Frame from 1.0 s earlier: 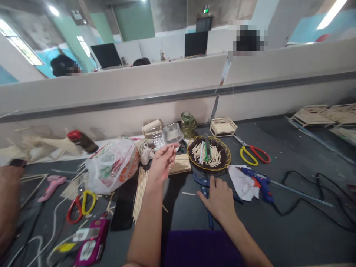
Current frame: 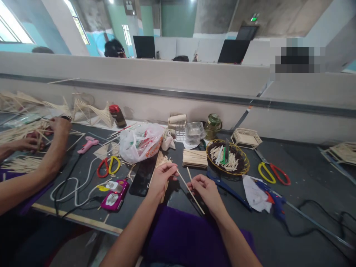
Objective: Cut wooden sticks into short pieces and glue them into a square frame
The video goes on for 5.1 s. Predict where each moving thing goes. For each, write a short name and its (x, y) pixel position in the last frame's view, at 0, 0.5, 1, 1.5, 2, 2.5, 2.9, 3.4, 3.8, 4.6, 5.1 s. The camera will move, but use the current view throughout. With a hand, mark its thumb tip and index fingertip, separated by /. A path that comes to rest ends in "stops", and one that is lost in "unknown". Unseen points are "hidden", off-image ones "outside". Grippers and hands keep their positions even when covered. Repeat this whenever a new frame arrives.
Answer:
long wooden stick: (190, 191) (197, 192) (207, 188) (214, 181) (201, 181) (206, 183) (208, 175) (214, 175) (212, 168) (203, 178) (209, 173)
bunch of short cut sticks: (174, 168) (187, 177) (188, 175) (192, 182) (193, 186) (195, 188) (197, 191) (206, 192) (208, 185) (197, 185) (201, 186)
left hand: (177, 167)/(177, 166) (188, 176)/(188, 174) (185, 171)/(186, 170) (190, 179)/(190, 176) (196, 191)/(197, 183) (194, 191)/(198, 181) (200, 192)/(199, 182) (206, 189)/(212, 194) (211, 191)/(211, 196) (201, 190)/(201, 190) (203, 193)/(202, 194)
right hand: (191, 179)/(192, 184) (194, 185)/(193, 189) (198, 196)/(194, 191) (200, 180)/(196, 180) (194, 187)/(191, 189) (197, 188)/(193, 189) (199, 183)/(198, 184) (208, 180)/(205, 182) (211, 181)/(206, 178) (199, 188)/(197, 190) (202, 184)/(201, 188)

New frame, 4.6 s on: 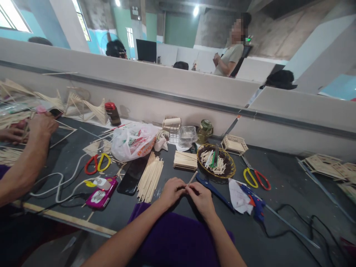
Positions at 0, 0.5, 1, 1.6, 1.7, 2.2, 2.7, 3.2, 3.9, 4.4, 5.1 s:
blue cutting pliers: (211, 189) (211, 189) (211, 189) (211, 189) (211, 189) (211, 186) (222, 178) (213, 172) (212, 175) (210, 178) (212, 172)
long wooden stick: (192, 179) (198, 174) (202, 175) (209, 177) (209, 169) (202, 165) (199, 161) (213, 173) (214, 176) (214, 176) (215, 172)
bunch of short cut sticks: (186, 186) (190, 187) (194, 191) (200, 197) (200, 181) (195, 171) (193, 165) (198, 173) (198, 174) (199, 175) (195, 169)
left hand: (189, 191)/(189, 191) (191, 193)/(190, 195) (197, 186)/(202, 193) (205, 193)/(205, 198) (204, 185)/(202, 190) (195, 173)/(194, 180) (196, 168)/(193, 173) (200, 173)/(196, 180) (201, 175)/(195, 182) (203, 175)/(196, 182) (197, 170)/(194, 176)
right hand: (188, 188)/(185, 190) (190, 185)/(189, 188) (198, 181)/(196, 184) (205, 185)/(199, 180) (205, 188)/(205, 178) (208, 198)/(216, 186) (219, 199)/(218, 183) (213, 195)/(207, 178) (210, 194)/(205, 183) (207, 194)/(205, 189) (206, 184)/(207, 186)

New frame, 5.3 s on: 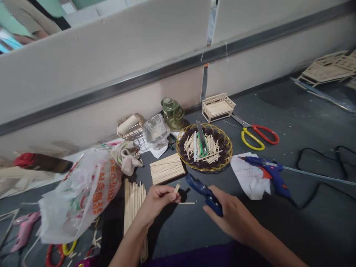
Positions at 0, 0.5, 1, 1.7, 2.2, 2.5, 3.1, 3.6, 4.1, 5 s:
blue cutting pliers: (205, 194) (199, 214) (201, 236) (201, 236) (201, 236) (201, 236) (201, 236) outside hidden hidden
long wooden stick: (210, 156) hidden hidden (205, 190) (200, 220) (206, 219) (206, 190) (199, 201) (191, 212) (187, 216)
bunch of short cut sticks: (176, 190) (166, 198) (151, 202) (150, 194) (161, 204) (165, 211) (156, 210) (157, 212) (157, 217) (158, 211)
short wooden stick offcut: (187, 203) (187, 203) (187, 203) (187, 203) (187, 203) (187, 203) (187, 203) (187, 203) (182, 208) (179, 199)
left hand: (179, 194)/(180, 198) (168, 203)/(170, 197) (153, 205)/(155, 198) (151, 196)/(153, 187) (164, 206)/(163, 196) (169, 215)/(169, 211) (160, 213)/(162, 206) (160, 213)/(160, 208) (160, 217)/(159, 212) (161, 213)/(161, 207)
right hand: (207, 206)/(204, 196) (197, 216)/(200, 193) (201, 163)/(202, 166) (201, 194)/(198, 191) (189, 211)/(188, 207) (191, 207)/(190, 198) (204, 199)/(201, 184) (200, 205)/(201, 188) (186, 215)/(187, 220) (185, 203)/(185, 204)

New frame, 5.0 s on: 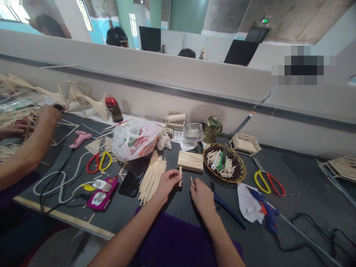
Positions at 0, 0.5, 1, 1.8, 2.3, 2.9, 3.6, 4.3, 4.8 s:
long wooden stick: (200, 189) (202, 185) (191, 181) (193, 200) (192, 201) (190, 199) (190, 200) (191, 196) (192, 192)
bunch of short cut sticks: (180, 176) (187, 184) (188, 189) (190, 199) (189, 201) (188, 199) (188, 200) (189, 197) (189, 194)
left hand: (184, 177)/(182, 176) (190, 184)/(191, 184) (190, 190)/(194, 187) (194, 205)/(197, 204) (193, 205)/(197, 204) (193, 203)/(196, 204) (193, 203)/(196, 204) (193, 202)/(195, 204) (192, 199)/(193, 200)
right hand: (195, 186)/(193, 187) (202, 185)/(196, 175) (196, 205)/(188, 189) (194, 202)/(190, 201) (194, 203)/(189, 201) (191, 201)/(188, 202) (192, 202)/(187, 200) (191, 197)/(189, 200) (192, 195)/(189, 197)

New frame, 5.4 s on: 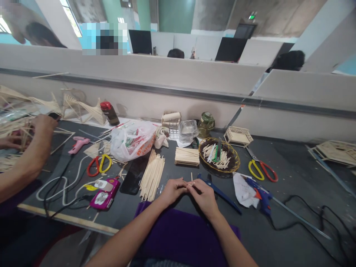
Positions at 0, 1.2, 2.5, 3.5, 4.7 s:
blue cutting pliers: (218, 191) (218, 191) (218, 191) (218, 191) (209, 187)
long wooden stick: (188, 185) (206, 193) (190, 184) (196, 182) (195, 168)
bunch of short cut sticks: (186, 186) (199, 204) (187, 186) (191, 194) (190, 174)
left hand: (190, 191)/(193, 191) (199, 199)/(205, 207) (193, 190)/(192, 176) (199, 191)/(198, 193) (196, 176)/(193, 181)
right hand: (190, 187)/(187, 190) (206, 190)/(203, 191) (191, 188)/(187, 190) (195, 183)/(194, 188) (215, 200)/(209, 179)

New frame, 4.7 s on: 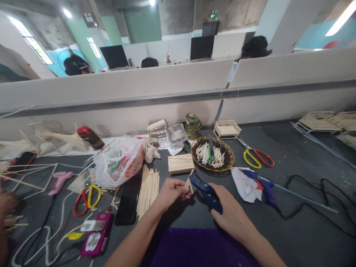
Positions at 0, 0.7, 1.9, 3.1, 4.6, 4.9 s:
blue cutting pliers: (208, 195) (207, 192) (207, 192) (201, 188) (207, 214) (207, 214)
long wooden stick: (189, 178) (196, 183) (200, 183) (191, 185) hidden hidden
bunch of short cut sticks: (186, 186) (188, 190) (193, 189) (189, 187) (173, 188) (170, 189)
left hand: (192, 188)/(191, 192) (192, 192)/(192, 199) (194, 191)/(191, 201) (192, 188)/(190, 196) (173, 187)/(177, 186) (176, 191)/(176, 188)
right hand: (218, 208)/(207, 185) (220, 212)/(205, 187) (211, 209)/(203, 192) (207, 203)/(202, 197) (195, 186)/(195, 189) (204, 184)/(205, 188)

